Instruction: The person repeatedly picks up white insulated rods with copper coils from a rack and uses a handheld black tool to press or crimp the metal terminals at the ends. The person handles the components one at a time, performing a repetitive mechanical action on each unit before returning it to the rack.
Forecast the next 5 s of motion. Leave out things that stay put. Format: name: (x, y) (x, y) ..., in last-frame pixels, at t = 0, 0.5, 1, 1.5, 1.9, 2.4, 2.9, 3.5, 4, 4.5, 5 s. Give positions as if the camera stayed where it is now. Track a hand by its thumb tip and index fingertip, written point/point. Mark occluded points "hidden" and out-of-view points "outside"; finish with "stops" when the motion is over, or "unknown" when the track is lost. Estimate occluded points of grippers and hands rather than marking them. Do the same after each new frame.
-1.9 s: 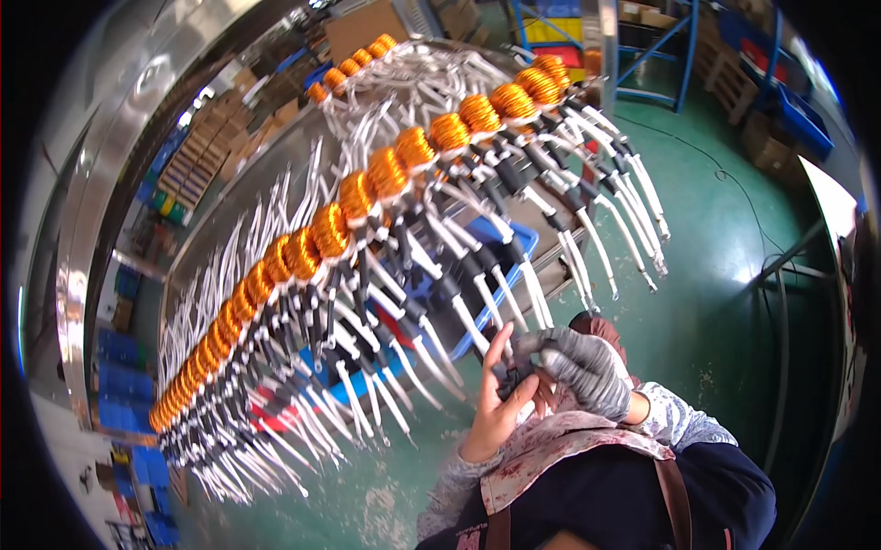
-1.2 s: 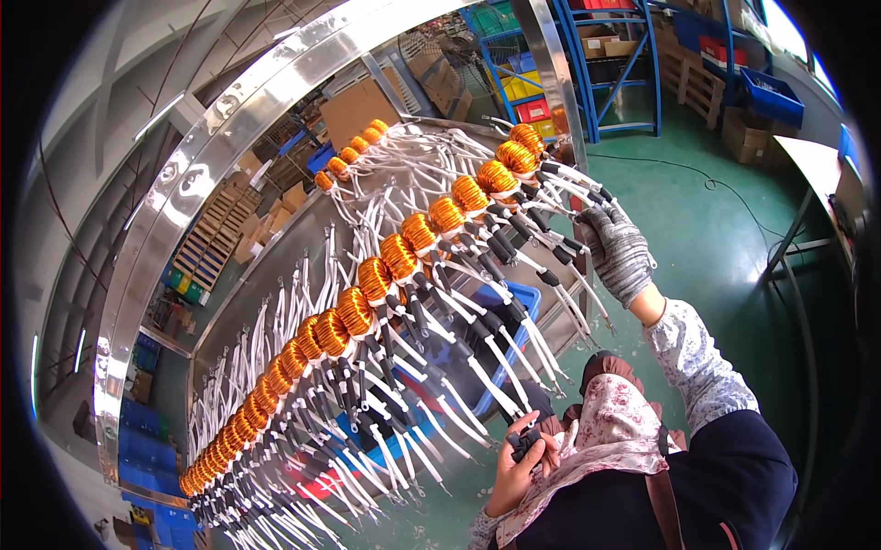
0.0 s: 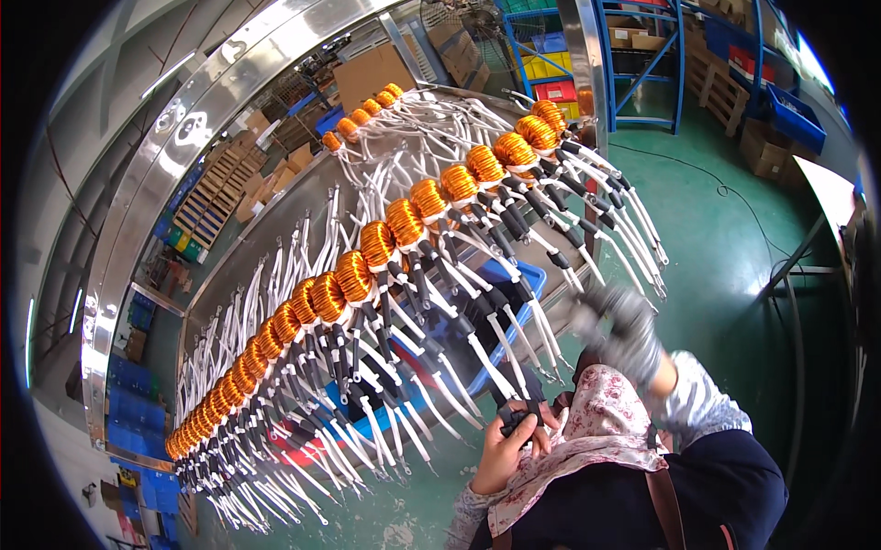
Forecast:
first bunch of black sleeves: (518, 419) (529, 420) (529, 432) (529, 433) (533, 434) (534, 434) (538, 437) (545, 436) (538, 426) (530, 410) (535, 432)
left hand: (530, 415)/(538, 410) (548, 418)/(557, 401) (546, 429)/(555, 413) (546, 430)/(554, 414) (550, 431)/(557, 416) (553, 431)/(560, 419) (555, 433)/(562, 421) (561, 431)/(568, 418) (532, 410)/(562, 406) (513, 391)/(519, 363) (530, 416)/(546, 400)
right hand: (576, 320)/(572, 298) (608, 206)/(588, 217) (589, 206)/(580, 217) (606, 179)/(597, 192) (580, 183)/(584, 182) (584, 186)/(579, 192) (582, 169)/(575, 170) (579, 174)/(568, 161) (596, 188)/(591, 178) (532, 429)/(530, 408) (633, 189)/(626, 197)

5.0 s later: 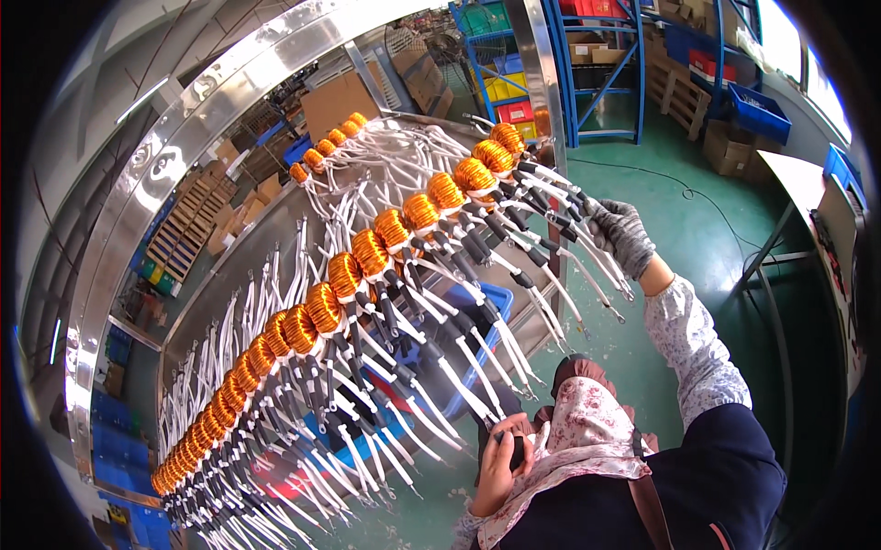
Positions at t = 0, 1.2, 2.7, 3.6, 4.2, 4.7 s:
first bunch of black sleeves: (513, 450) (519, 449) (520, 453) (542, 431) (547, 444) (541, 451)
left hand: (506, 434)/(521, 418) (517, 433)/(532, 421) (519, 440)/(531, 425) (527, 411)/(562, 424) (545, 429)/(565, 434) (554, 450)/(559, 450)
right hand: (590, 206)/(584, 214) (555, 177)/(552, 194) (574, 173)/(562, 180) (550, 413)/(536, 401) (612, 204)/(600, 216) (586, 185)/(584, 181)

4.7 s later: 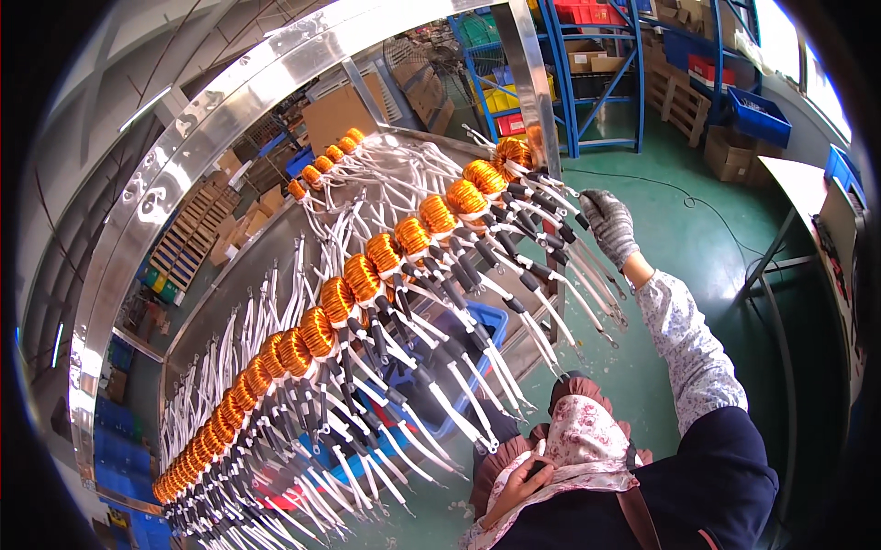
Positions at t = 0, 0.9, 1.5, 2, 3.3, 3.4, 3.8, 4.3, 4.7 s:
first bunch of black sleeves: (535, 469) (538, 467) (532, 468) (506, 468) (517, 480) stops
left hand: (549, 469)/(554, 469) (554, 466)/(557, 465) (545, 465)/(551, 464) (486, 450)/(534, 444) (513, 462)/(527, 458) stops
right hand: (585, 202)/(583, 197) (569, 182)/(568, 180) (566, 191)/(566, 180) (576, 277)/(570, 260) (574, 199)/(574, 190) (574, 201)/(573, 190) (561, 179)/(563, 174) (555, 184)/(556, 172) (559, 188)/(555, 177)

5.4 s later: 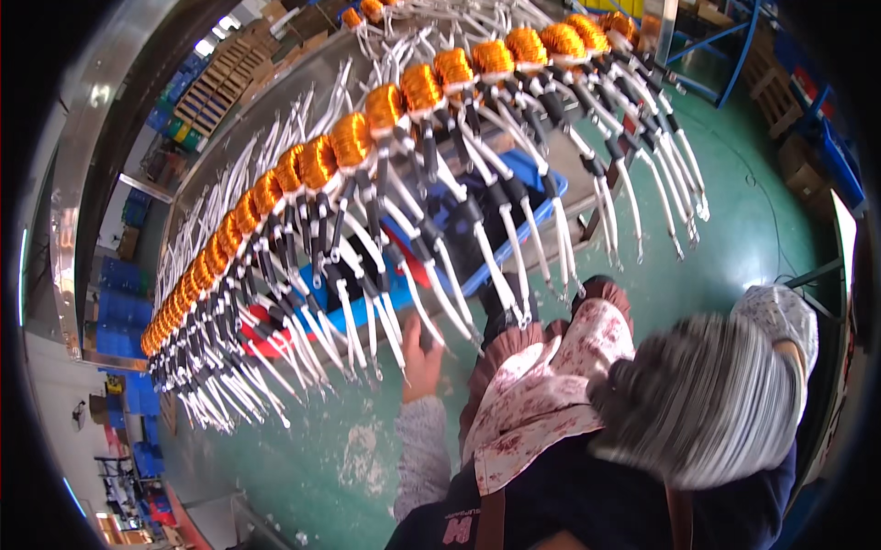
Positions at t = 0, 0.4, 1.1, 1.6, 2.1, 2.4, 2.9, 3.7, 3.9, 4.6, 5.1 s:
blue plastic bin: (489, 220) (489, 220) (489, 220) (557, 196) (562, 159) (552, 162) (531, 168) stops
red plastic bin: (403, 258) (413, 265) (402, 262) (431, 233) (452, 230) stops
bright cyan-blue bin of black sleeves: (351, 286) (351, 286) (351, 286) (351, 286) (351, 286) (351, 286) (354, 290) (339, 329) (349, 334) (370, 333) (367, 340)
left hand: (437, 327)/(435, 313) (419, 292)/(428, 276) (443, 282)/(420, 268) (488, 264)/(473, 243) (489, 341)/(492, 328) (479, 348)/(484, 337) (395, 347)/(393, 334) (396, 382)/(389, 377) (404, 402)/(409, 396) (403, 336)/(390, 327) (427, 370)/(414, 350)
right hand: (614, 427)/(595, 406) (561, 527)/(534, 518) (545, 341)/(539, 339) (540, 238)/(533, 240) (554, 170)/(543, 177) (540, 175)/(532, 179) (569, 297)/(562, 296) (426, 334)/(424, 346) (440, 356)/(440, 356) (463, 378)/(466, 379) (459, 379)/(461, 379)

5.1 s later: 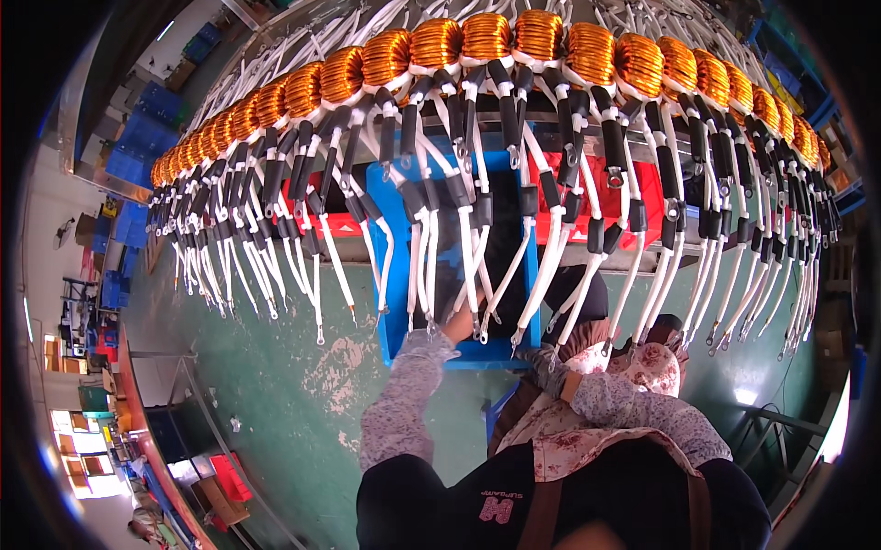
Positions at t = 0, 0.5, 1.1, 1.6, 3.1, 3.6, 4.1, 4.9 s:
second bunch of black sleeves: hidden hidden (462, 314) (462, 299) (531, 351) (580, 414) (599, 381) (593, 363)
bright cyan-blue bin of black sleeves: (454, 261) (459, 260) (459, 257) (461, 256) (456, 206) stops
left hand: (482, 320)/(479, 292) (482, 324)/(490, 291) (466, 308)/(462, 287) (463, 293)/(470, 286) (544, 361)/(546, 356) (595, 429)/(601, 399) (609, 398)/(613, 385) (608, 385)/(608, 353)
right hand: (519, 348)/(519, 349) (520, 347)/(524, 346) (520, 347)/(525, 345) (520, 344)/(521, 344) (558, 314)/(541, 295) (581, 404)/(565, 389) (634, 359)/(611, 343) (612, 374)/(611, 361)

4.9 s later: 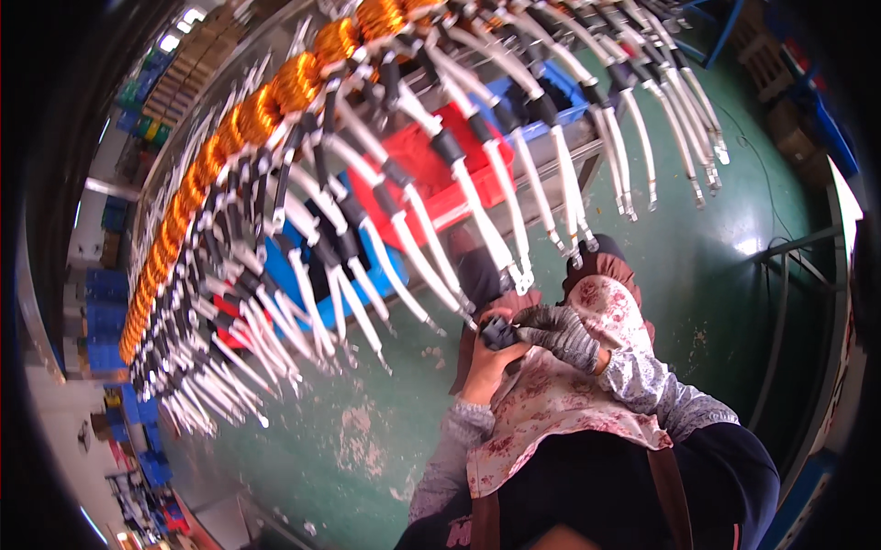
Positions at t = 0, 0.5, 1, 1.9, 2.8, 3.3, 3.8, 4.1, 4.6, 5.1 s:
second bunch of black sleeves: (498, 334) (520, 332) stops
left hand: (528, 346)/(510, 316) (536, 333)/(536, 323) (541, 339)/(540, 320) (545, 340)/(542, 321) (541, 339)/(540, 321) (543, 335)/(538, 321) (540, 330)/(534, 318) (541, 332)/(537, 322) stops
right hand: (525, 333)/(519, 321) (667, 222)/(651, 227) (719, 178)/(720, 164) (716, 133)/(705, 138) (716, 118)/(712, 129) (716, 122)/(708, 132) (548, 322)/(541, 311) (687, 212)/(672, 209) (720, 178)/(721, 168) (711, 132)/(712, 131)

